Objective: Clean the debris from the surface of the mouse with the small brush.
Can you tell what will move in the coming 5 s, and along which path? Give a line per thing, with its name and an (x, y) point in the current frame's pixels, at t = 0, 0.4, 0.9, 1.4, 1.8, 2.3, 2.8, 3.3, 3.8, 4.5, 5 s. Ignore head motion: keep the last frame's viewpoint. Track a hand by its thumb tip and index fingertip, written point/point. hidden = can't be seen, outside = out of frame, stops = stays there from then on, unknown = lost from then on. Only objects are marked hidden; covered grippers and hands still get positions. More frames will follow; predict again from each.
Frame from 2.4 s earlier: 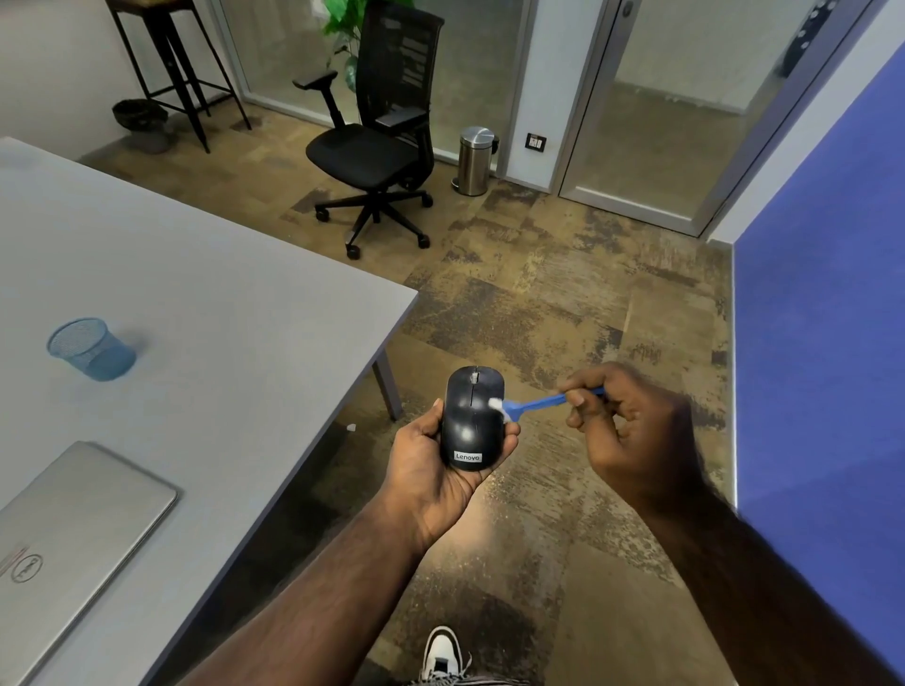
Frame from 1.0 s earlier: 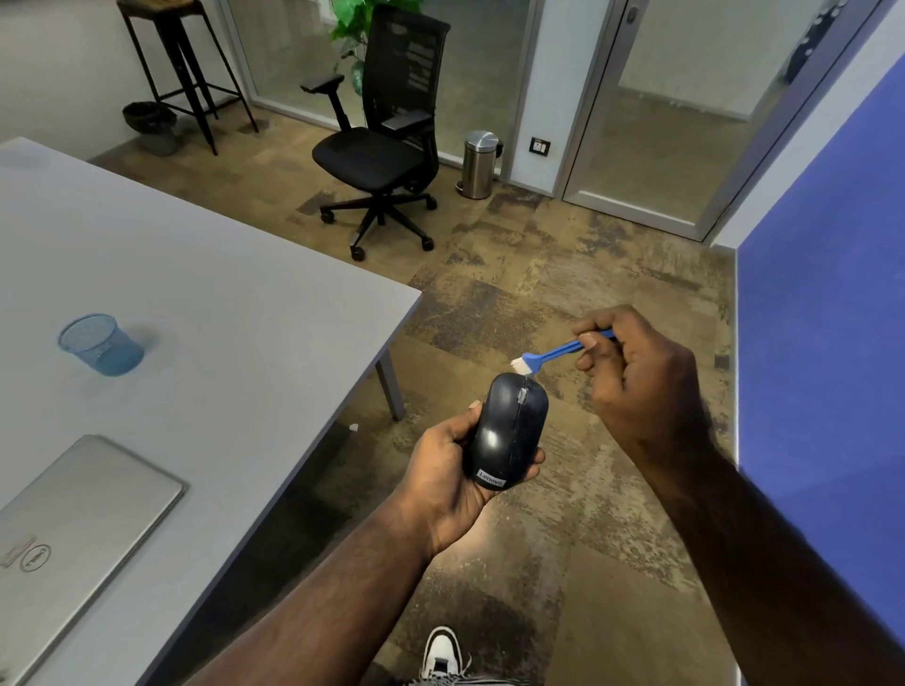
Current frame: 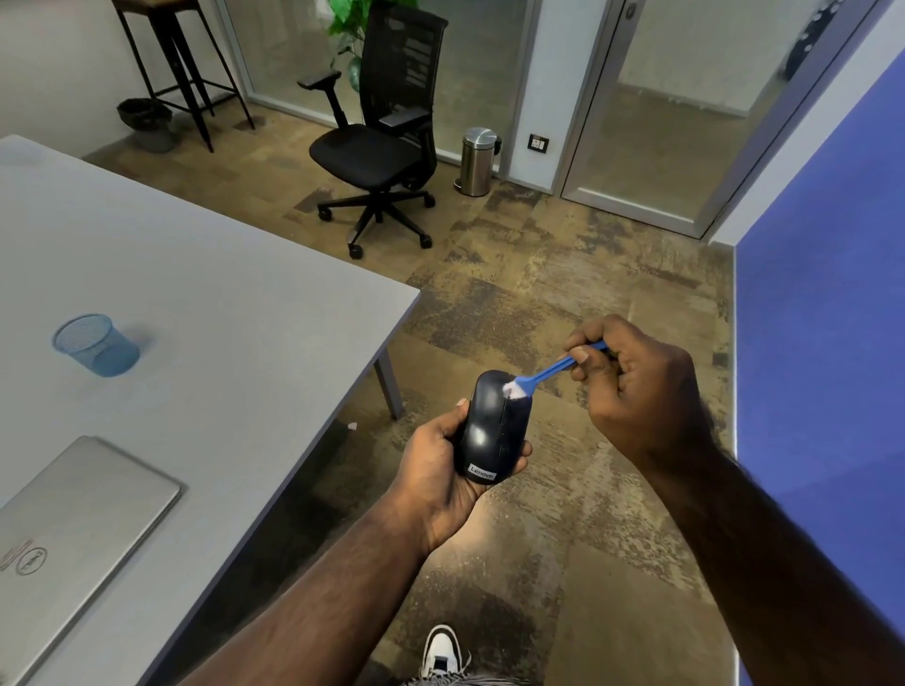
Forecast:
black Lenovo mouse: (493, 426) (490, 421) (482, 415) (482, 416) (489, 420) (484, 416) (472, 413) (480, 419) (500, 429) (496, 430) (478, 421)
small blue brush: (553, 369) (548, 370) (539, 400) (527, 420) (513, 417) (508, 446) (534, 427) (551, 361) (525, 367) (557, 368) (544, 410)
left hand: (467, 405)/(510, 413) (463, 401)/(509, 411) (456, 396)/(502, 403) (456, 397)/(495, 398) (465, 403)/(503, 398) (459, 402)/(498, 399) (449, 398)/(493, 394) (453, 403)/(506, 402) (478, 410)/(523, 409) (468, 411)/(512, 415) (452, 406)/(500, 406)
right hand: (587, 342)/(568, 338) (582, 353)/(564, 347) (577, 387)/(564, 384) (561, 404)/(545, 401) (539, 391)/(523, 390) (533, 422)/(520, 422) (570, 405)/(554, 404) (590, 348)/(574, 340) (560, 355)/(541, 348) (594, 354)/(574, 346) (575, 388)/(559, 382)

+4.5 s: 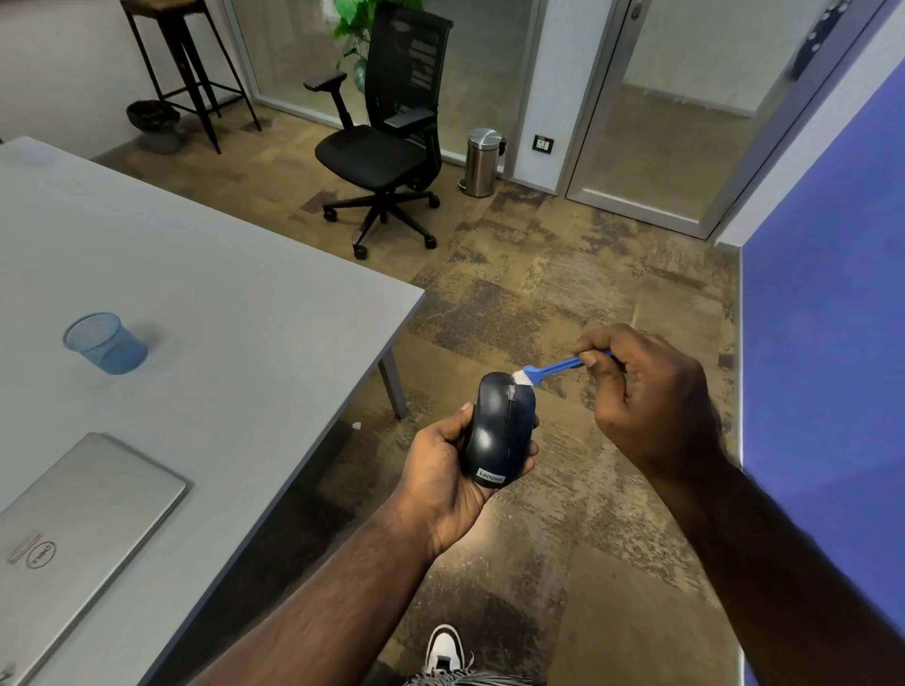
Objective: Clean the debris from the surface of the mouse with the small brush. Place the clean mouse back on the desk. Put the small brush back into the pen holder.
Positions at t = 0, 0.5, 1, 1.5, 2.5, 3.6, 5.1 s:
black Lenovo mouse: (499, 429) (481, 419) (486, 423) (445, 414) (212, 392) (224, 398) (220, 402)
small blue brush: (560, 366) (548, 408) (532, 376) (552, 321) (242, 341) (232, 366) (149, 334)
left hand: (471, 409)/(515, 413) (456, 404)/(503, 404) (461, 404)/(514, 406) (415, 392)/(468, 394) (203, 395)/(213, 390) (214, 402)/(217, 405) (108, 443)/(106, 426)
right hand: (598, 352)/(577, 345) (578, 386)/(562, 380) (571, 361)/(553, 356) (578, 320)/(576, 315) (242, 361)/(236, 362) (242, 377)/(238, 382) (165, 328)/(169, 326)

